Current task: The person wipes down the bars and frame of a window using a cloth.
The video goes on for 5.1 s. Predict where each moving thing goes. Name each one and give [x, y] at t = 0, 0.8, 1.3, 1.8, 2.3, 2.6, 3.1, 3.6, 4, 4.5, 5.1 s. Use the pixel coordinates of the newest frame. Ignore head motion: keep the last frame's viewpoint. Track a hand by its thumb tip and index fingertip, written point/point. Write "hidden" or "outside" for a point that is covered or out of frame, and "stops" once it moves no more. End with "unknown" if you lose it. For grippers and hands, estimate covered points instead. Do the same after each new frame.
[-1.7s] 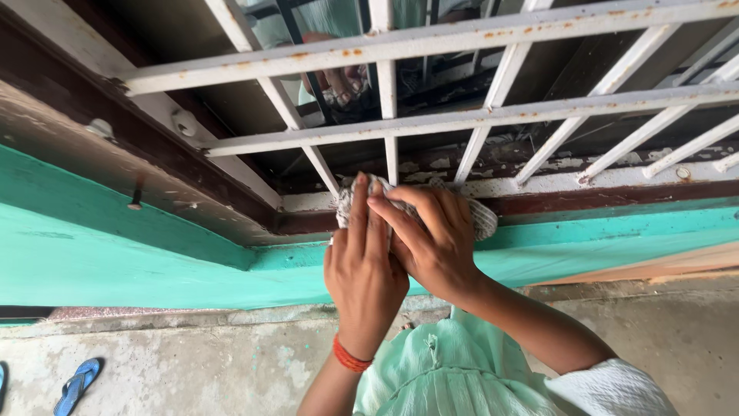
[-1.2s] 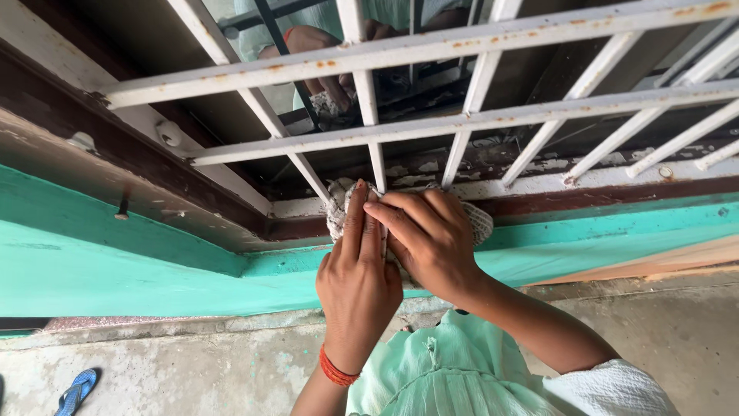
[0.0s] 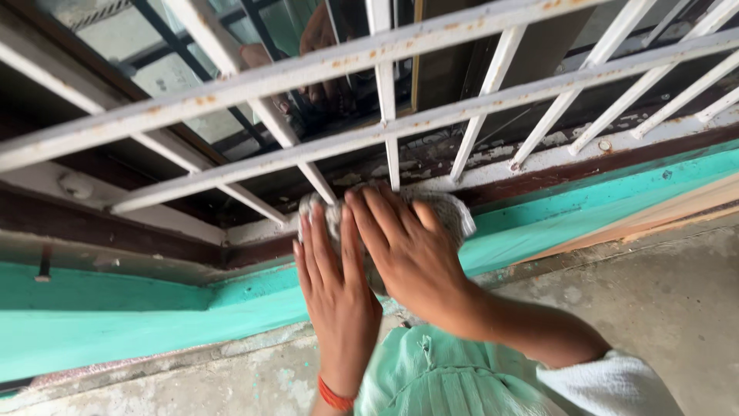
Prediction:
white cloth with dark stripes: [387, 225] [432, 259] [451, 236] [445, 224] [477, 232] [503, 221] [502, 210] [505, 228] [556, 200] [560, 197] [556, 203]
left hand: [350, 270]/[344, 212] [400, 309]/[396, 251] [418, 279]/[421, 233] [414, 272]/[421, 219] [458, 288]/[464, 240] [495, 251]/[500, 198] [487, 253]/[505, 200] [483, 268]/[509, 219] [543, 224]/[563, 177] [562, 222]/[568, 176] [558, 231]/[570, 182]
right hand: [376, 243]/[357, 194] [447, 275]/[422, 246] [460, 252]/[442, 212] [455, 235]/[442, 197] [500, 246]/[496, 216] [506, 206]/[508, 174] [518, 217]/[511, 173] [548, 239]/[535, 203] [574, 194]/[587, 155] [590, 206]/[590, 158] [593, 202]/[593, 168]

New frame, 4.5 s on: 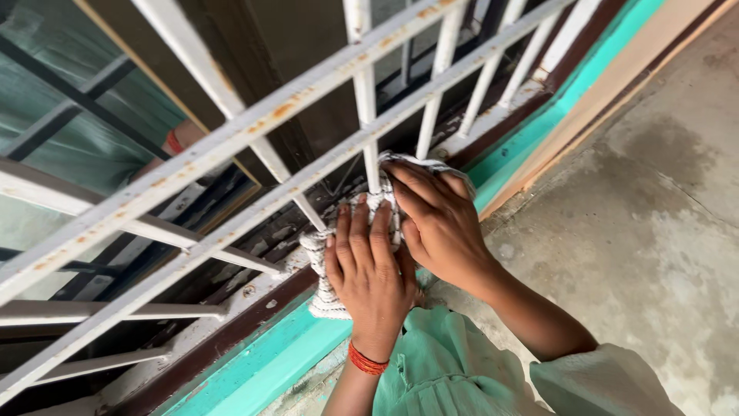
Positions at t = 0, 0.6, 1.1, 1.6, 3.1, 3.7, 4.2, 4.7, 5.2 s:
white cloth with dark stripes: [385, 220] [386, 224] [397, 215] [399, 220] [426, 221] [419, 215] [482, 172] [468, 184] [474, 207]
left hand: [397, 239]/[380, 201] [399, 247]/[384, 205] [434, 242]/[402, 200] [417, 233]/[386, 201] [443, 230]/[405, 195] [438, 226]/[396, 195] [491, 181]/[495, 158] [475, 201]/[481, 153] [480, 221]/[503, 179]
right hand: [414, 216]/[393, 177] [417, 210]/[402, 183] [451, 194]/[444, 174] [414, 216]/[405, 179] [479, 200]/[458, 173] [468, 184]/[446, 160] [514, 157]/[505, 115] [513, 159]/[499, 119] [541, 171]/[528, 138]

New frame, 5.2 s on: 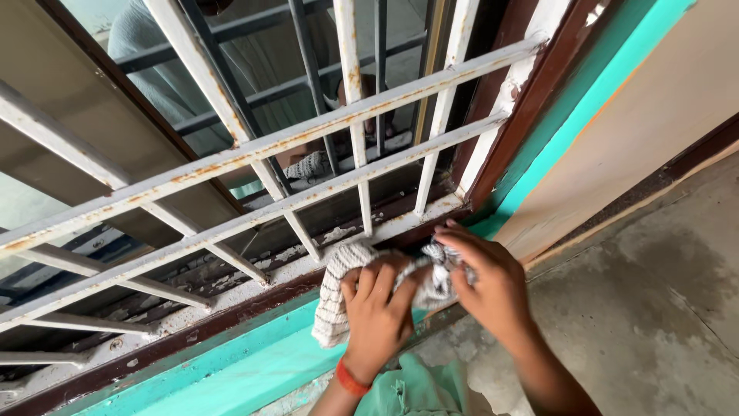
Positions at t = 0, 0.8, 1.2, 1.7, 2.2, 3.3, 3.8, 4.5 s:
white cloth with dark stripes: [395, 275] [380, 232] [334, 232] [317, 270] [304, 248] [218, 317] [186, 310] [112, 340]
left hand: [401, 288]/[422, 254] [383, 258]/[398, 224] [328, 260]/[309, 231] [309, 302]/[310, 276] [298, 277]/[287, 245] [216, 340]/[201, 318] [181, 346]/[166, 311] [118, 371]/[95, 346]
right hand: [463, 252]/[449, 221] [424, 231]/[422, 219] [362, 219]/[359, 205] [372, 244]/[362, 236] [340, 250]/[325, 236] [257, 317]/[247, 301] [211, 313]/[199, 291] [153, 347]/[116, 317]

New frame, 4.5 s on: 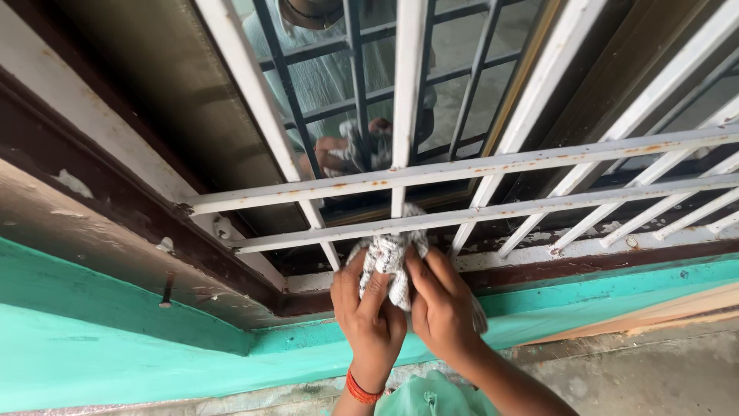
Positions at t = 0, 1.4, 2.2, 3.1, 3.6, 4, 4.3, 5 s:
white cloth with dark stripes: [393, 263] [311, 269] [426, 234] [583, 220] [689, 203] [695, 202] [673, 195] [557, 228]
left hand: [381, 294]/[386, 264] [354, 268]/[316, 249] [470, 258]/[446, 218] [629, 237]/[649, 188] outside outside [737, 225]/outside [483, 247]/[483, 223]
right hand: [422, 282]/[409, 244] [372, 267]/[363, 243] [490, 242]/[496, 232] [691, 204]/[696, 207] outside outside outside [452, 284]/[496, 216]

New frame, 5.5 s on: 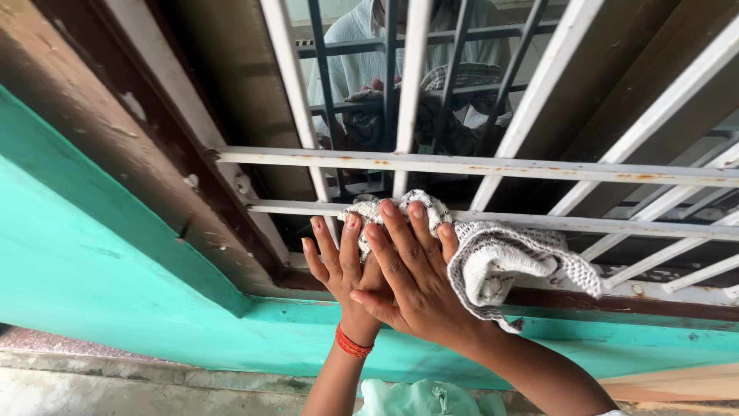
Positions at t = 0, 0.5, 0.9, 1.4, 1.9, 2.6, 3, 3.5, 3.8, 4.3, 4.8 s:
white cloth with dark stripes: [468, 248] [431, 260] [426, 284] [404, 225] [422, 218] [572, 225] [690, 226] outside outside [698, 257] [474, 243]
left hand: [397, 247]/[381, 223] [394, 237]/[333, 208] [366, 260]/[361, 244] [371, 310]/[352, 242] [484, 277]/[402, 203] [650, 286]/[604, 211] outside outside outside [700, 310]/[722, 262] [489, 295]/[454, 240]
right hand: [356, 295]/[377, 227] [427, 236]/[402, 221] [473, 282]/[478, 251] [419, 257]/[415, 236] [424, 242]/[429, 218] [581, 241]/[594, 215] [695, 237]/[729, 208] outside [675, 278]/[729, 252] [589, 291]/[637, 258] [443, 279]/[456, 234]

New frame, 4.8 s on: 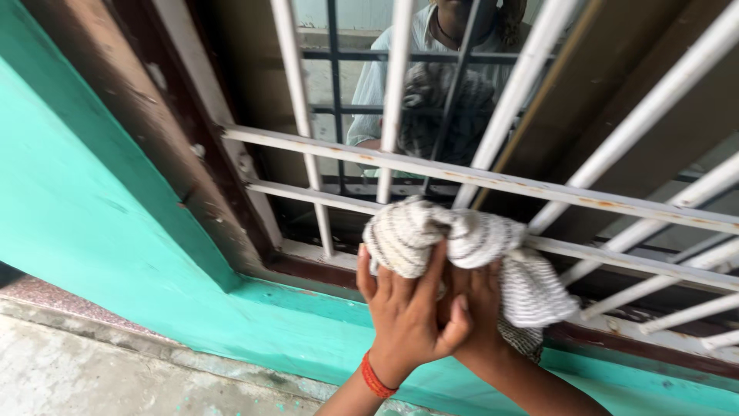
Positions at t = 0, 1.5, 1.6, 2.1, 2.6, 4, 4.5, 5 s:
white cloth with dark stripes: [462, 248] [381, 274] [393, 284] [451, 269] [453, 278] [575, 365] [686, 349] [653, 375]
left hand: [465, 298]/[440, 238] [384, 308]/[350, 257] [398, 324]/[365, 274] [470, 315]/[450, 267] [466, 333]/[422, 274] [570, 408]/[546, 398] [691, 389]/[728, 364] outside/[655, 388]
right hand: [428, 281]/[448, 240] [345, 300]/[346, 273] [350, 313]/[358, 295] [438, 289]/[444, 282] [439, 304]/[441, 288] [604, 397]/[627, 375] [659, 366]/[701, 349] [672, 415]/[677, 398]

